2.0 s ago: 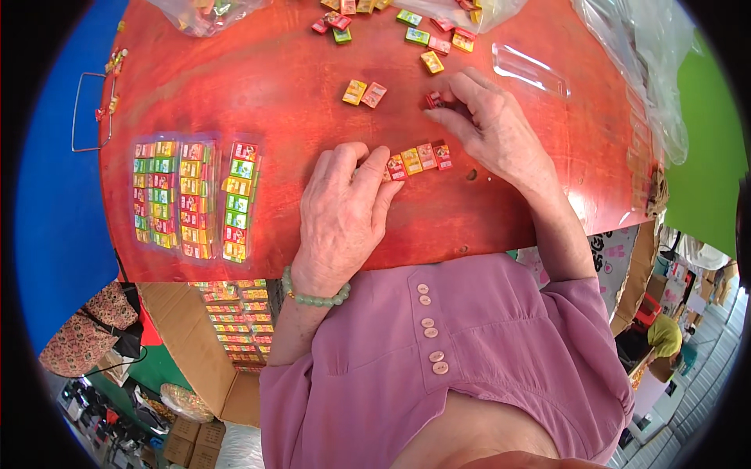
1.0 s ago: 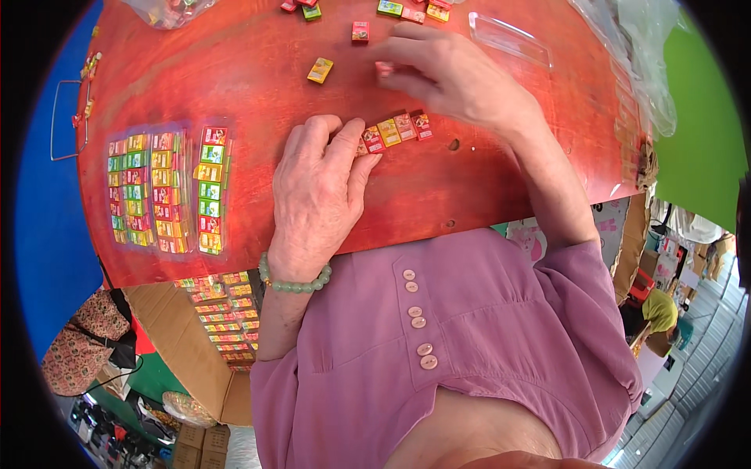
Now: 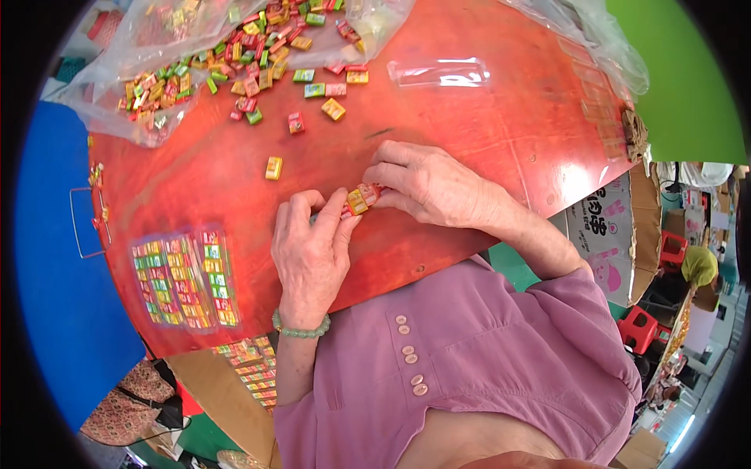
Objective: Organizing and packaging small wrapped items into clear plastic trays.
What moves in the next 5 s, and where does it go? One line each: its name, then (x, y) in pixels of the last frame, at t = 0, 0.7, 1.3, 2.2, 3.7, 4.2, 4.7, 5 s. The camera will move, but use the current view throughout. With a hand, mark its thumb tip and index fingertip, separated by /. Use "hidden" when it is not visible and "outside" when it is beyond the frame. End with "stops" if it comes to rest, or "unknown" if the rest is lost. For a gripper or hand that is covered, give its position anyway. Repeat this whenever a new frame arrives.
row of red and yellow candies: (360, 199) (441, 73) (441, 75) (403, 173) hidden hidden hidden hidden
clear plastic tray: (439, 74) (439, 74) (442, 74) (397, 178) (217, 293) (217, 281) stops
clear plastic tray: hidden hidden hidden hidden (566, 51) (542, 46) (440, 35) (433, 36)
left hand: (350, 218)/(341, 193) (430, 84)/(422, 72) (436, 111)/(420, 59) (387, 203)/(380, 176) (262, 245)/(244, 231) (268, 245)/(255, 228) (304, 236)/(285, 218) unknown
right hand: (379, 201)/(372, 179) (458, 81)/(455, 65) (452, 116)/(454, 59) (423, 189)/(394, 152) (587, 74)/(588, 61) (557, 64)/(555, 51) (446, 55)/(457, 38) (437, 54)/(445, 38)

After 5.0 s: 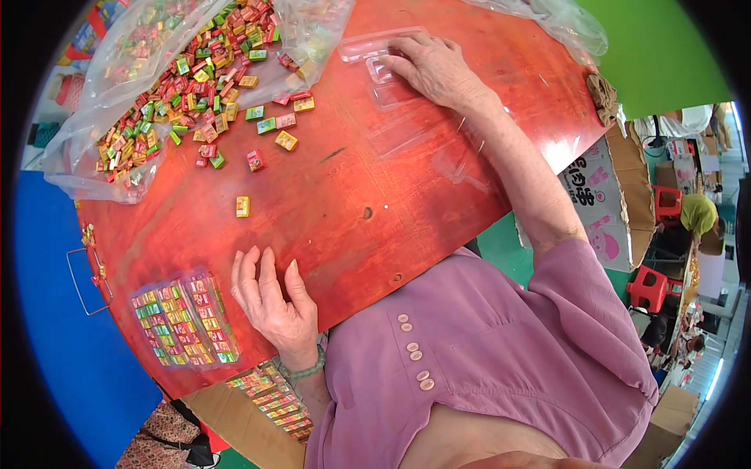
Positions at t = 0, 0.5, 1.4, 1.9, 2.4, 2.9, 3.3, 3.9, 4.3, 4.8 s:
red wrapped candy: (255, 161) (255, 161) (257, 160) (249, 176) (243, 190) (247, 198) (250, 204) (255, 213) (253, 213) hidden
yellow wrapped candy: (243, 206) (244, 201) hidden hidden hidden hidden hidden (263, 193) stops
green wrapped candy: (266, 124) (266, 124) (266, 124) (263, 134) (267, 152) stops
green wrapped candy: (255, 113) (255, 113) (255, 113) (255, 121) (271, 134) stops
dark red wrapped candy: (302, 95) (302, 95) (302, 95) (302, 95) (302, 95) (302, 95) (302, 95) (302, 95) (344, 159) (337, 155)
clear plastic tray: (458, 170) (464, 157) (477, 128) stops
clear plastic tray: (397, 94) (412, 89) stops
right hand: (383, 62)/(391, 44) (372, 57)/(369, 50) (307, 133)/(286, 123) (286, 117)/(268, 109) (308, 127)/(305, 118) (266, 254)/(226, 254) (272, 257)/(238, 259) (339, 172)/(324, 143) (351, 177)/(338, 149) (337, 178)/(318, 147)

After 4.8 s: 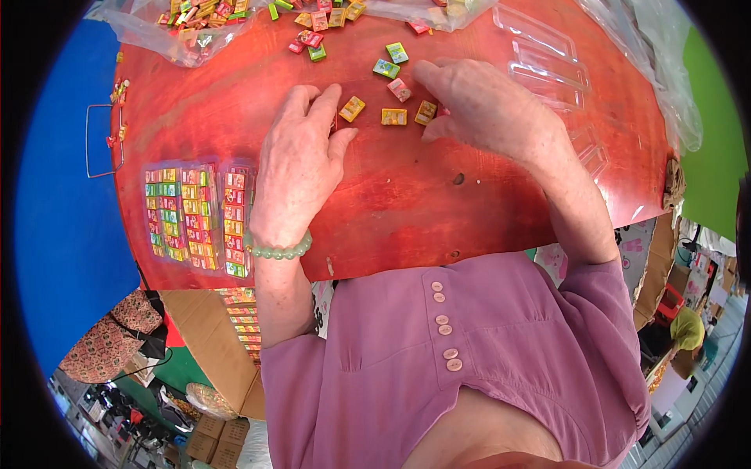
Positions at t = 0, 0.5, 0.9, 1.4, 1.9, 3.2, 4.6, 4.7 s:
yellow wrapped candy: (352, 108) (368, 115) (377, 114) (364, 85) (372, 73) (343, 74) (364, 85) (367, 85)
green wrapped candy: (397, 53) (397, 53) (397, 53) (397, 53) (397, 51) (395, 61) (406, 107) (405, 107)
pink wrapped candy: (399, 89) (399, 89) (399, 89) (416, 68) (412, 47) hidden hidden hidden
yellow wrapped candy: (425, 113) (423, 102) (417, 87) (432, 70) hidden hidden hidden hidden
dark red wrapped candy: (447, 107) (441, 99) (433, 84) hidden hidden hidden hidden hidden
left hand: (339, 128)/(331, 93) (368, 129)/(364, 106) (367, 127)/(369, 102) (355, 100)/(358, 72) (387, 82)/(371, 57) (354, 98)/(334, 91) (369, 93)/(364, 64) (377, 90)/(370, 61)
right hand: (435, 128)/(431, 89) (434, 112)/(431, 86) (430, 97)/(409, 72) (425, 78)/(425, 59) (412, 56)/(402, 33) (403, 68)/(397, 42) (420, 111)/(407, 87) (421, 114)/(408, 89)

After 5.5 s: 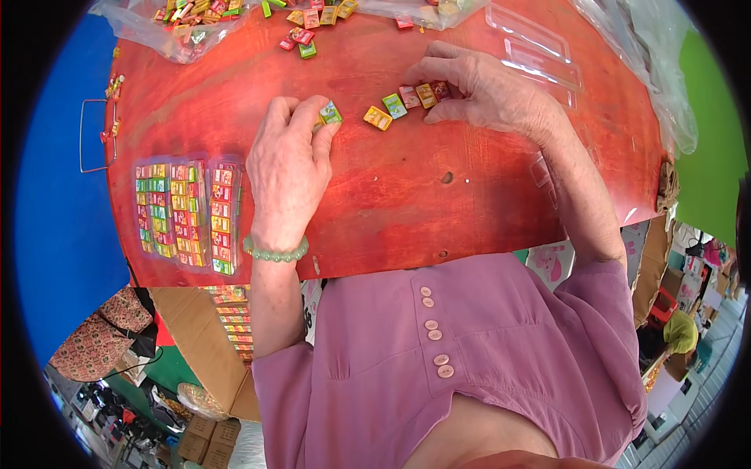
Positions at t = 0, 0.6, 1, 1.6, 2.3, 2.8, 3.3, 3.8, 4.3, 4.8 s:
yellow wrapped candy: (349, 116) (344, 142) (342, 140) (342, 138) (344, 136) (345, 134) hidden hidden hidden hidden
yellow wrapped candy: (377, 117) (377, 117) (377, 117) (369, 119) (373, 116) (373, 116) (379, 112) (453, 113) (564, 175) hidden
green wrapped candy: (330, 113) (355, 132) (356, 132) (357, 131) (360, 124) (358, 125) hidden hidden hidden hidden
green wrapped candy: (394, 106) (395, 105) (397, 104) (387, 108) (388, 108) (387, 107) (385, 109) (443, 109) (562, 170) (567, 181)
pink wrapped candy: (410, 96) (410, 100) (412, 99) (402, 101) (402, 102) (402, 101) (468, 122) (528, 147) (574, 173) hidden
left hand: (329, 126)/(323, 104) (357, 150)/(338, 118) (353, 164)/(333, 120) (352, 151)/(337, 119) (363, 138)/(354, 108) (359, 145)/(353, 108) (364, 133)/(363, 99) (418, 124)/(433, 97) (550, 181)/(550, 171) (552, 192)/(550, 182)
right hand: (434, 116)/(407, 79) (423, 113)/(404, 84) (410, 118)/(394, 78) (411, 118)/(392, 86) (410, 109)/(396, 87) (408, 109)/(394, 87) (401, 110)/(395, 89) (459, 125)/(467, 103) (569, 183)/(572, 159) (575, 190)/(577, 169)

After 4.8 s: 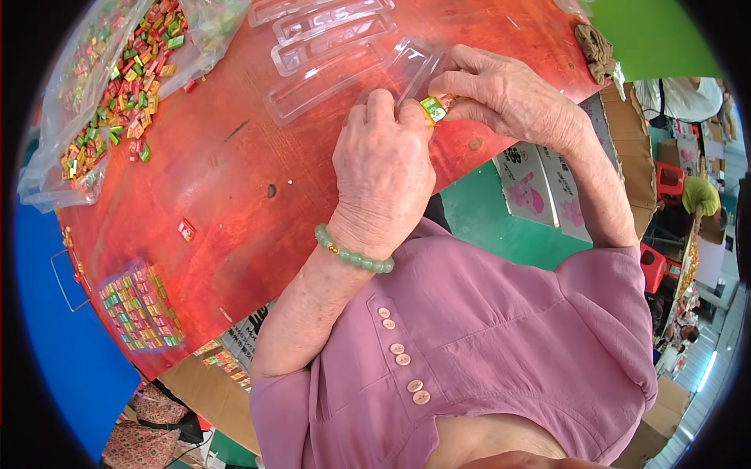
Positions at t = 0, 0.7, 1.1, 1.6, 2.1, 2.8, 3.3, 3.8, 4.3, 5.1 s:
green wrapped candy: (433, 109) (426, 102) (419, 99) (424, 98) (425, 102) (430, 104) hidden hidden hidden hidden
pink wrapped candy: hidden hidden (429, 90) (434, 90) (438, 98) (443, 101) hidden hidden hidden hidden
yellow wrapped candy: hidden hidden (441, 82) (446, 88) (450, 94) hidden hidden hidden hidden hidden
clear plastic tray: hidden hidden (425, 103) (421, 102) (422, 103) (420, 106) (401, 151) (256, 214) (148, 294) (148, 281)
clear plastic tray: (411, 70) (391, 72) (381, 72) stops
left hand: (420, 132)/(407, 123) (432, 141)/(408, 106) (413, 135)/(397, 97) (405, 139)/(400, 109) (396, 145)/(391, 109) (410, 172)/(397, 119) (386, 182)/(378, 137) (275, 242)/(248, 207) (171, 309)/(145, 305) (168, 288)/(135, 286)
right hand: (451, 114)/(437, 90) (443, 108)/(423, 84) (442, 105)/(428, 79) (448, 106)/(440, 75) (431, 134)/(453, 59) (425, 135)/(446, 65) (416, 170)/(413, 108) (393, 88)/(387, 58) (401, 78)/(395, 59) (401, 79)/(396, 59)

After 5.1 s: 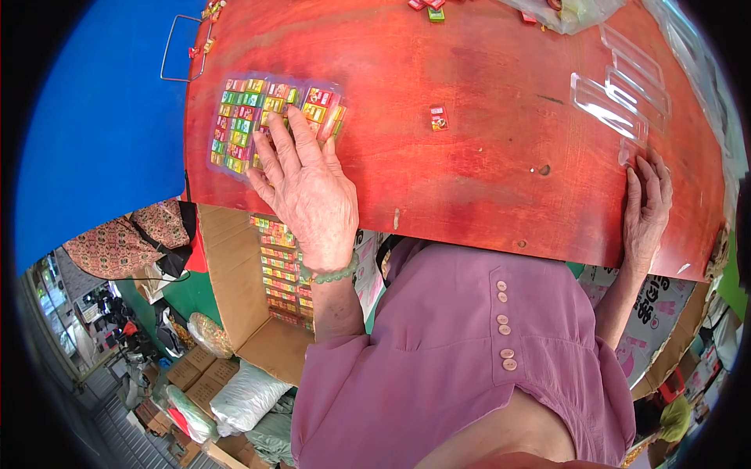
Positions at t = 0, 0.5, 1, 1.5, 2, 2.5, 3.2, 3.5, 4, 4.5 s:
clear plastic tray: (315, 117) (309, 128) (303, 140) stops
red wrapped candy: hidden (535, 17) (535, 17) (535, 17) (525, 17) (475, 68) (475, 68) (475, 68) (475, 68) hidden
green wrapped candy: (435, 14) (435, 14) (447, 8) (458, 3) hidden hidden hidden hidden hidden hidden
yellow wrapped candy: hidden hidden hidden (473, 43) (454, 69) (454, 69) (454, 69) (454, 69) (454, 69) hidden
left hand: (327, 141)/(289, 109) (368, 124)/(330, 78) (451, 4)/outside (448, 51)/(444, 28) (472, 20)/outside (464, 7)/outside (465, 25)/(456, 18) (435, 7)/(426, 14) (434, 46)/(425, 33) (432, 102)/(427, 80)
right hand: (635, 172)/(640, 155) (629, 176)/(636, 159) (609, 177)/(619, 157) (602, 95)/(600, 65) (530, 29)/(526, 14) outside outside (452, 28)/(451, 6) (475, 51)/(480, 40) (477, 93)/(473, 78)

